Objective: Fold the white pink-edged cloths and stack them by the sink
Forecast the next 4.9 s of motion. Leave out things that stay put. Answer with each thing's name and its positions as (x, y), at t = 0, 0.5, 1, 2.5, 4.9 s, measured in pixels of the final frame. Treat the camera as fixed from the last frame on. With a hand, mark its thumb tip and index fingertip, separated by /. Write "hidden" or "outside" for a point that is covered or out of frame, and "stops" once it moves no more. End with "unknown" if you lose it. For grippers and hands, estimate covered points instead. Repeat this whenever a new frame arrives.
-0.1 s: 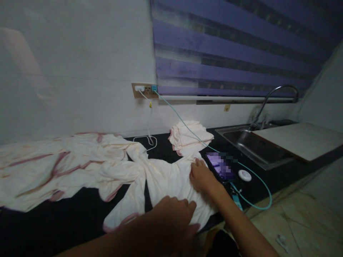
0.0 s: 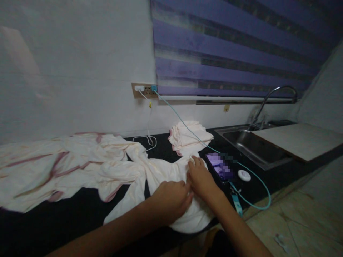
white pink-edged trousers: (163, 176) (164, 172) (164, 174) (166, 186) (148, 184)
left hand: (192, 199)/(188, 195) (189, 195)/(187, 180) (191, 205)/(192, 185) (184, 253)/(185, 230) (34, 176)/(52, 158)
right hand: (193, 174)/(189, 165) (210, 179)/(205, 170) (204, 170)/(201, 168) (189, 163)/(190, 155) (190, 160)/(187, 155)

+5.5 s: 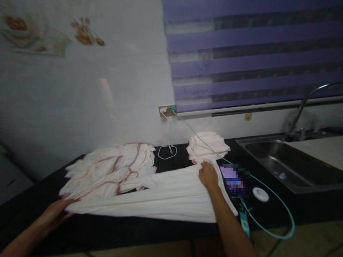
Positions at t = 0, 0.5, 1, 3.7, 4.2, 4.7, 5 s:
white pink-edged trousers: (161, 198) (158, 201) (160, 192) (115, 217) (121, 220) (133, 220) (131, 219)
right hand: (202, 169)/(200, 165) (198, 170)/(201, 161) (192, 174)/(200, 163) (200, 172)/(202, 167) stops

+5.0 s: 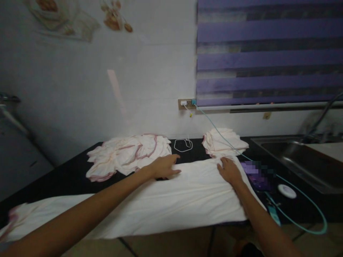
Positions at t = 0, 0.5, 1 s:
white pink-edged trousers: (158, 202) (169, 198) (175, 193)
left hand: (181, 172)/(180, 160) (208, 167)/(202, 164) (201, 158)/(198, 158)

